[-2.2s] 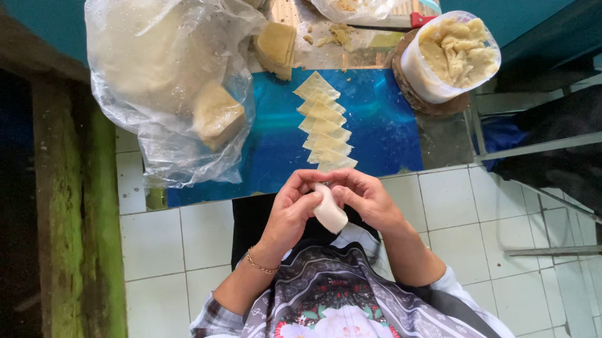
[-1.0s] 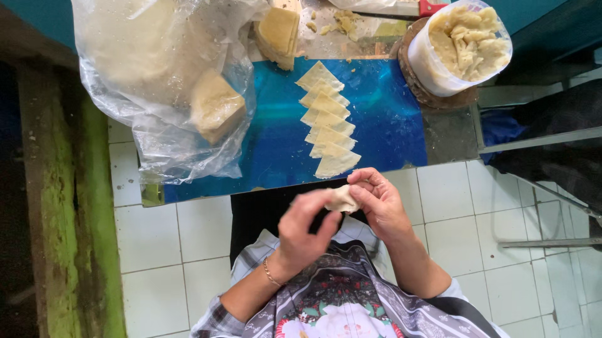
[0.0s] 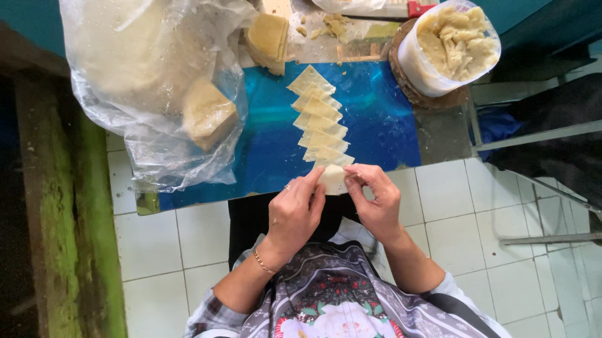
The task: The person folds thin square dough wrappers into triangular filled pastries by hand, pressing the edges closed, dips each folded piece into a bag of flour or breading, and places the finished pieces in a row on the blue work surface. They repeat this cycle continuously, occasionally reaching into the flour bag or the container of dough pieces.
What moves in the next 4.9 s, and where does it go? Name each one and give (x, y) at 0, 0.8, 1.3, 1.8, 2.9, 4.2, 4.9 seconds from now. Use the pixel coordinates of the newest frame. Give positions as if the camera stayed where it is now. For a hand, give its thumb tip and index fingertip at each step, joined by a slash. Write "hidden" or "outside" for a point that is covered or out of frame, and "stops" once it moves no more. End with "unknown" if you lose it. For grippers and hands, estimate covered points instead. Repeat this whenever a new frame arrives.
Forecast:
left hand: (321, 186)/(320, 169) (320, 174)/(318, 176) (318, 171)/(316, 173) (318, 175)/(318, 174) (321, 172)/(315, 178) (294, 132)/(302, 106) (296, 129)/(302, 104)
right hand: (348, 178)/(348, 169) (430, 105)/(458, 64) (428, 95)/(445, 78) (419, 118)/(415, 103) (351, 112)/(309, 119) (343, 73)/(305, 70) (429, 79)/(448, 52)

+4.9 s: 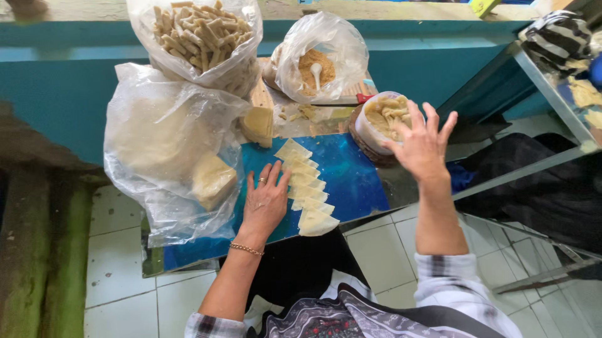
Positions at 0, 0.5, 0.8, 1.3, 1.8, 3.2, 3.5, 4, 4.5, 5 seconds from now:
white plastic spoon: (316, 74) (316, 74) (316, 74) (316, 74) (316, 74) (315, 70) (316, 72) (317, 76) (331, 107) (327, 213)
left hand: (283, 189)/(287, 169) (283, 191)/(287, 171) (283, 191)/(287, 170) (284, 192)/(287, 171) (282, 190)/(285, 172) (282, 190)/(282, 171) (280, 191)/(282, 172) (279, 190)/(281, 172) (283, 188)/(283, 177) (312, 234)/(308, 226)
right hand: (382, 143)/(391, 124) (394, 148)/(394, 140) (312, 153)/(299, 140) (302, 152)/(287, 140) (380, 170)/(393, 141) (313, 79)/(320, 70) (323, 66)/(320, 64) (329, 72)/(322, 73) (352, 109)/(344, 108) (345, 209)/(338, 205)

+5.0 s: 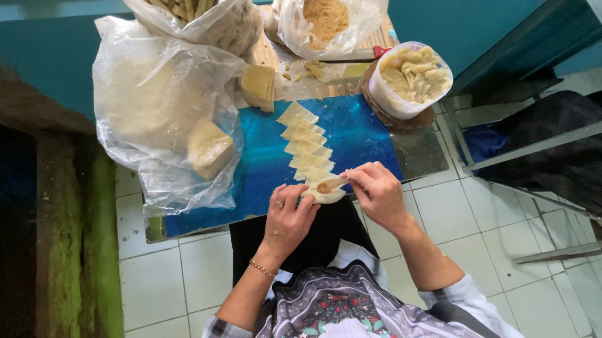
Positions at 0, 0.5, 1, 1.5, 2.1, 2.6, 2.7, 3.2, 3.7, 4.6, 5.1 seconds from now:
white plastic spoon: (332, 184) (330, 190) (334, 183) (336, 28) (333, 189) (330, 192) (332, 189) (339, 13) (322, 34) stops
left hand: (317, 205)/(312, 196) (318, 207)/(311, 194) (319, 205)/(310, 192) (317, 203)/(308, 192) (322, 202)/(310, 176) (320, 203)/(308, 176) (319, 204)/(308, 177) (320, 204)/(308, 178) (318, 204)/(306, 181) (312, 203)/(304, 196) (317, 209)/(317, 201)
right hand: (352, 179)/(345, 175) (355, 189)/(342, 183) (355, 177)/(348, 174) (357, 31)/(353, 30) (358, 188)/(350, 184) (350, 190)/(345, 187) (349, 183)/(346, 178) (355, 2)/(354, 0) (347, 194)/(353, 195) (330, 207)/(329, 196) (331, 205)/(327, 198)

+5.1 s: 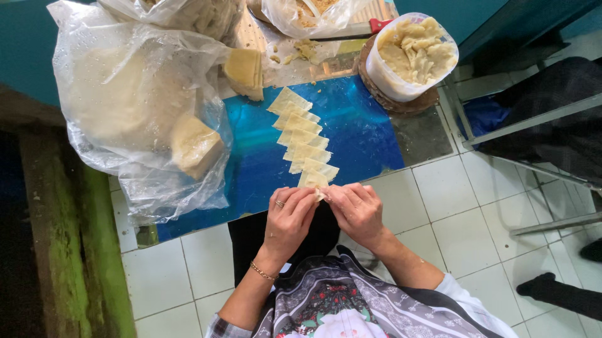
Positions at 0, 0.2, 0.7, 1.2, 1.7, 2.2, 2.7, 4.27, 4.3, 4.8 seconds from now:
thin pale dough wrapper: (318, 190) (316, 187) (315, 185) (313, 179) (313, 179) (313, 179) (313, 181) hidden hidden hidden
left hand: (316, 202)/(314, 195) (311, 196)/(312, 192) (309, 188)/(308, 186) (312, 186)/(310, 189) (311, 189)/(307, 187) (306, 181)/(304, 180) (309, 179)/(303, 177) (308, 182)/(301, 180) stops
right hand: (330, 197)/(326, 190) (327, 196)/(323, 191) (327, 193)/(325, 187) (319, 185)/(323, 180) (321, 182)/(322, 178) (323, 178)/(326, 174) (323, 176)/(324, 171) outside outside (435, 63)/(438, 59)

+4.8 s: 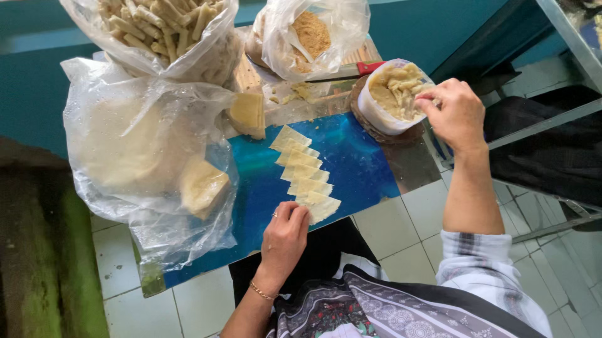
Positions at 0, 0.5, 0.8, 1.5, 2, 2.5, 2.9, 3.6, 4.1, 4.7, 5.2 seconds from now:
white plastic spoon: (297, 43) (297, 43) (297, 43) hidden hidden (300, 42) (308, 41) (329, 68) (332, 200) (333, 193) (321, 38)
left hand: (307, 214)/(304, 213) (306, 214)/(303, 211) (306, 214)/(303, 212) (305, 212)/(304, 210) (307, 215)/(305, 210) (307, 214)/(305, 209) (305, 212)/(303, 209) (304, 213)/(303, 209) (310, 217)/(314, 205) (314, 222)/(318, 206) (306, 224)/(297, 217)
right hand: (419, 100)/(421, 96) (405, 130)/(405, 117) (413, 132)/(405, 117) (299, 44)/(304, 41) (302, 30)/(304, 35) (311, 33)/(299, 36) (327, 37)/(319, 39) (350, 68)/(342, 68) (348, 189)/(341, 187) (354, 184)/(345, 181) (340, 35)/(336, 32)

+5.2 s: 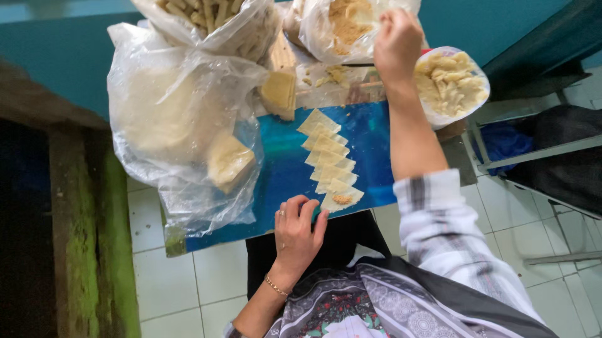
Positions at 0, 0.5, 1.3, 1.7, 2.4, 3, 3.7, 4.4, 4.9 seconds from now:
white plastic spoon: (365, 18) (358, 39) stops
left hand: (325, 211)/(317, 203) (329, 210)/(319, 205) (337, 213)/(334, 202) (329, 209)/(330, 205) (327, 205)/(324, 203) (332, 207)/(328, 208) (334, 206)/(332, 205) (334, 211)/(333, 209) (336, 205)/(333, 202)
right hand: (386, 16)/(382, 13) (361, 186)/(366, 180) (348, 210)/(353, 195) (342, 212)/(341, 197) (342, 209)/(340, 203) (340, 205)/(344, 202) (340, 208)/(345, 202) (361, 208)/(354, 196) (344, 213)/(346, 201)

